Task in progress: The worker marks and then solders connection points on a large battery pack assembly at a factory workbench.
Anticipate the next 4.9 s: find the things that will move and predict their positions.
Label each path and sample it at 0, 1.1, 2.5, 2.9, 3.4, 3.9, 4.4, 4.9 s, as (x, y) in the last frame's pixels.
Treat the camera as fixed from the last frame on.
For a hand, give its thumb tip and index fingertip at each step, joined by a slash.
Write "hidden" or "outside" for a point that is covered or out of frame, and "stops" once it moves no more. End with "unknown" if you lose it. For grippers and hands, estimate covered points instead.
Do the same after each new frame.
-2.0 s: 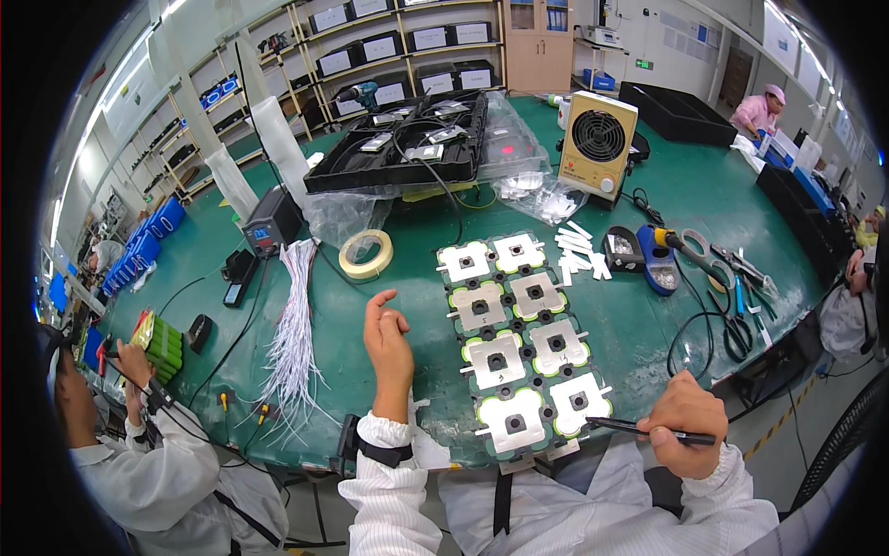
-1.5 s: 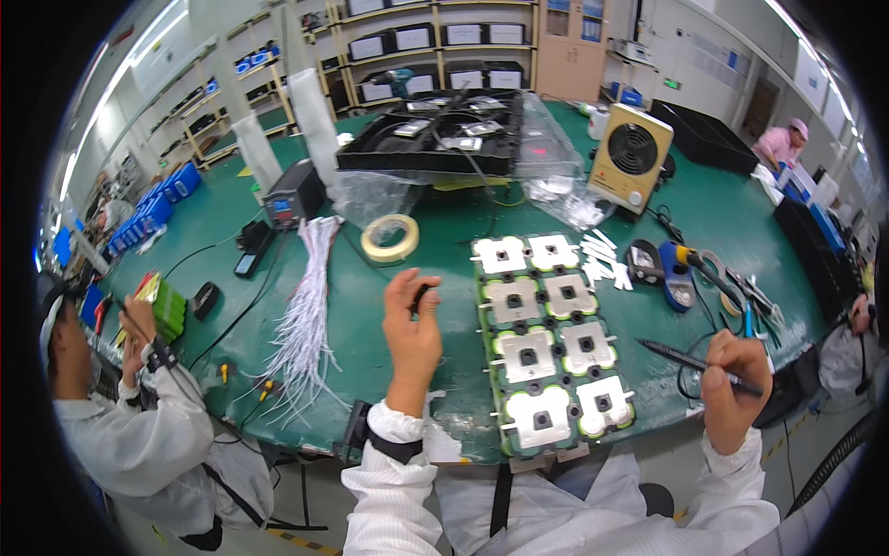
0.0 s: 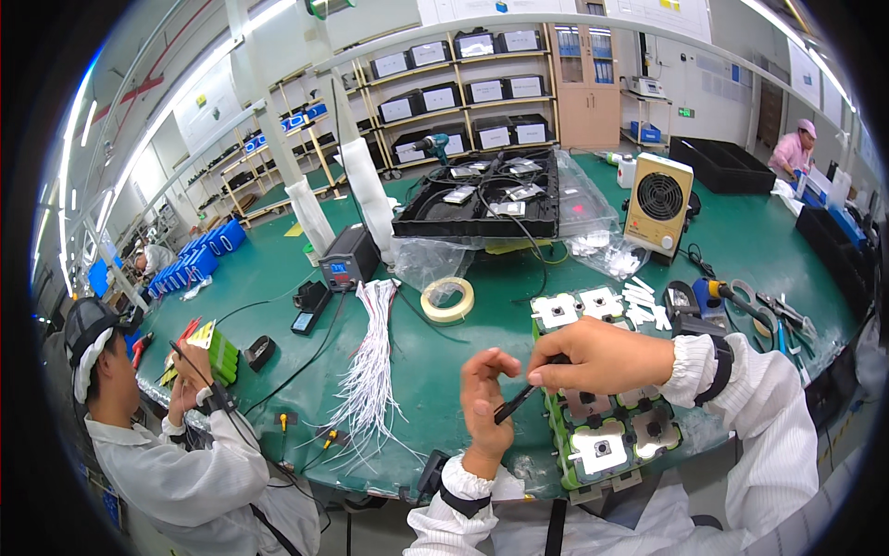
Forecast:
black marker pen: (528, 391) (748, 347) (731, 348) (731, 348) (731, 348) (731, 348) (759, 350) hidden
left hand: (476, 400)/(497, 349) (426, 348)/(451, 346) (433, 342)/(456, 343) (433, 343)/(458, 344) (434, 342)/(458, 344) (441, 346)/(465, 346) (446, 346)/(466, 351) (476, 349)/(485, 353)
right hand: (537, 378)/(541, 378) (747, 365)/(747, 354) unknown

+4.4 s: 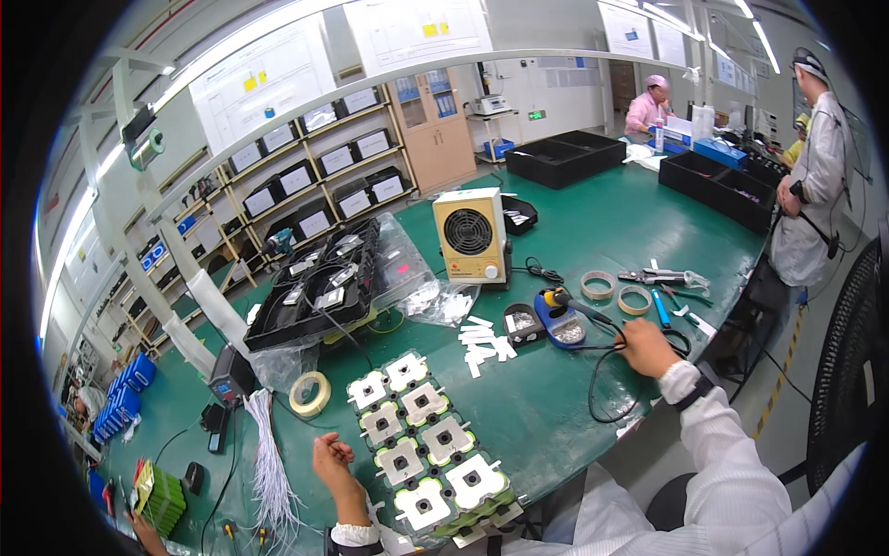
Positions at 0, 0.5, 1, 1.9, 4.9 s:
soldering iron: (592, 314) (592, 314) (592, 314) (592, 314) (569, 290)
solder wire: hidden hidden (311, 428) (313, 519) outside
left hand: (313, 438)/(334, 436) (339, 434)/(351, 433) (335, 418)/(317, 414) (342, 511)/(336, 510) outside
right hand: (620, 350)/(621, 344) (617, 297)/(620, 288) (629, 392)/(629, 390) (605, 417)/(602, 411) (583, 278)/(574, 278)

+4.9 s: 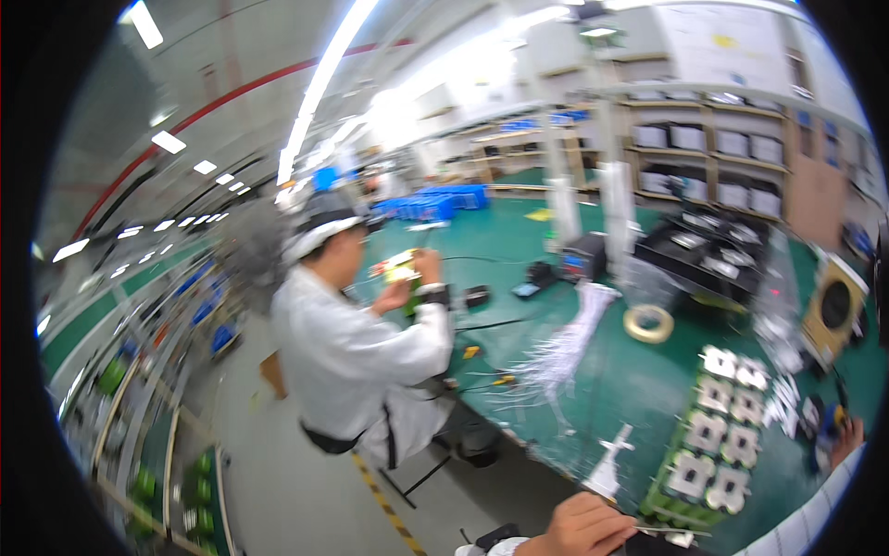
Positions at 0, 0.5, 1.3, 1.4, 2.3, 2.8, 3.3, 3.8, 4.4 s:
soldering iron: (843, 424) (832, 474) (784, 549) (778, 555) (775, 554) (776, 552) (776, 552) (804, 517) (805, 496)
solder wire: (632, 527) (617, 523) (690, 482) (698, 482) (706, 479) (713, 481) (713, 483) (727, 430) (741, 424)
left hand: (636, 528)/(627, 524) (614, 521)/(619, 514) (678, 488)/(687, 484) (686, 488)/(696, 484) (691, 483)/(700, 482) (699, 484)/(708, 482) (700, 485)/(707, 484) (714, 433)/(722, 432) (732, 426)/(735, 424)
right hand: (857, 422)/(853, 416) (822, 463)/(836, 445) (774, 551)/(788, 537) (765, 552)/(775, 543) (763, 546)/(769, 539) (763, 546)/(769, 539) (762, 546)/(769, 538) (792, 511)/(796, 505) (789, 486)/(790, 479)

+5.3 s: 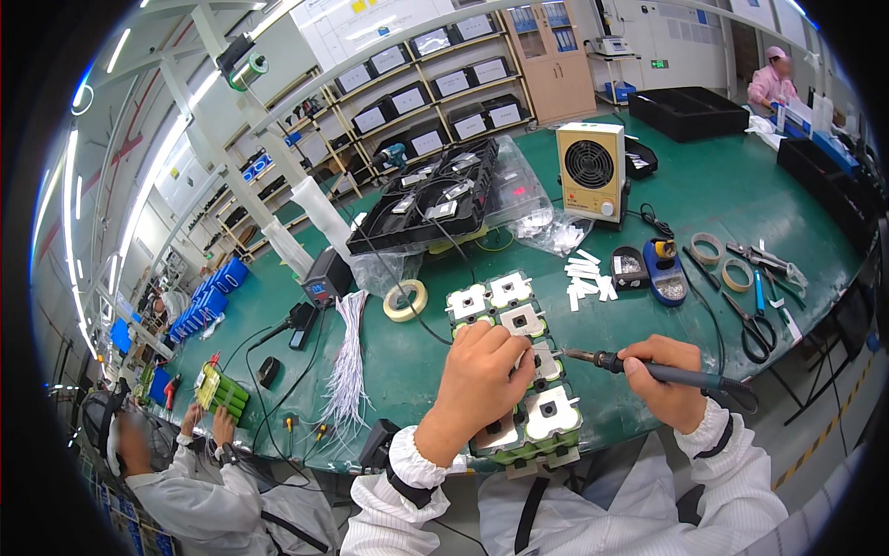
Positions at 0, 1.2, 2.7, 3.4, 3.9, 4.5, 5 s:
soldering iron: (653, 370) (655, 360) (631, 323) (631, 322) (631, 321) (635, 316) (610, 293)
solder wire: (532, 346) (510, 333) (506, 307) (511, 307) (517, 308) (486, 286) (503, 276)
left hand: (526, 354)/(524, 353) (501, 341)/(502, 337) (501, 315)/(499, 312) (505, 313)/(502, 312) (512, 315)/(510, 312) (482, 297)/(482, 290) (498, 283)/(496, 279)
right hand: (628, 364)/(626, 356) (635, 353)/(632, 344) (619, 306)/(615, 314) (617, 304)/(611, 312) (617, 305)/(611, 312) (619, 299)/(613, 304) (604, 282)/(590, 281)

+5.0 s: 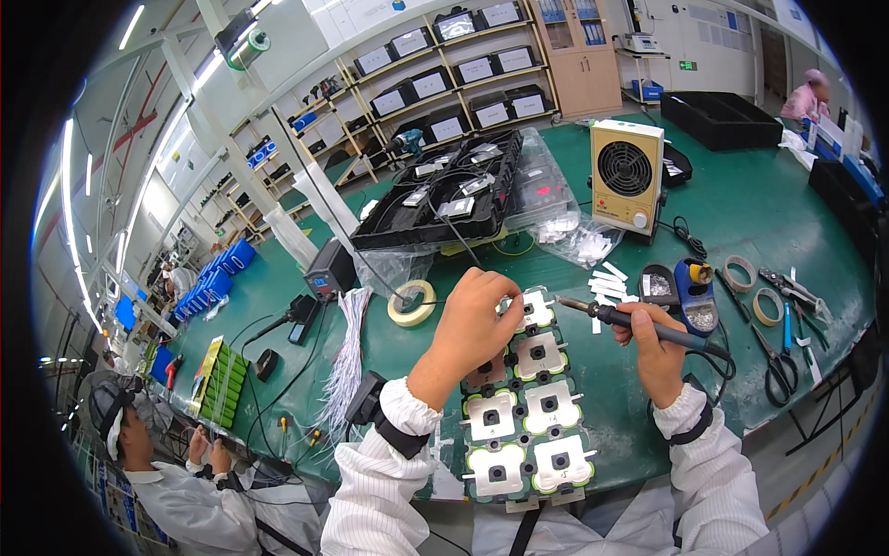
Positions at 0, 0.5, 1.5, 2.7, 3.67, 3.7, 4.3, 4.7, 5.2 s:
soldering iron: (640, 325) (640, 325) (639, 326) (673, 292) (535, 294) (534, 295) (531, 297) stops
solder wire: (522, 295) (523, 295) (429, 287) (420, 332) hidden hidden (449, 340) stops
left hand: (516, 302)/(513, 298) (517, 301)/(513, 299) (425, 299)/(421, 296) (417, 339)/(415, 341) unknown

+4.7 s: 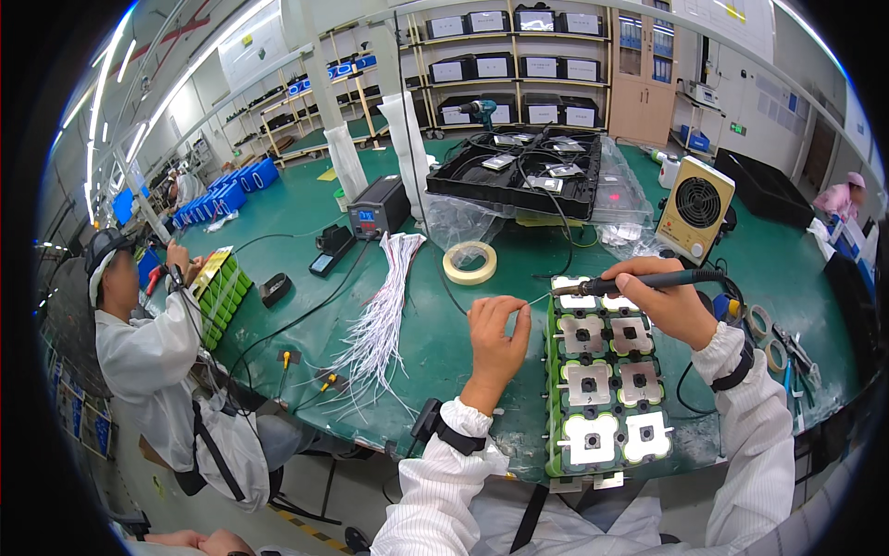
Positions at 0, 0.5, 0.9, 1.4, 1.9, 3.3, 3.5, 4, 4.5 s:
soldering iron: (638, 282) (638, 284) (638, 284) (655, 326) (654, 331) (660, 326) (670, 358) (668, 386) (667, 386)
solder wire: (529, 304) (532, 304) (520, 298) (531, 342) (531, 340) (526, 379) (534, 389) stops
left hand: (527, 310)/(524, 307) (529, 310)/(526, 304) (518, 306)/(515, 300) (523, 344)/(523, 339) (526, 345)/(523, 341) (519, 381)/(521, 377) (526, 391)/(526, 392) stops
right hand: (619, 281)/(608, 280) (619, 283)/(609, 282) (623, 282)/(612, 280) (640, 323)/(628, 316) (635, 331)/(623, 323) (651, 327)/(635, 319) (655, 353)/(639, 343) (651, 387)/(637, 377) (651, 387)/(638, 378)

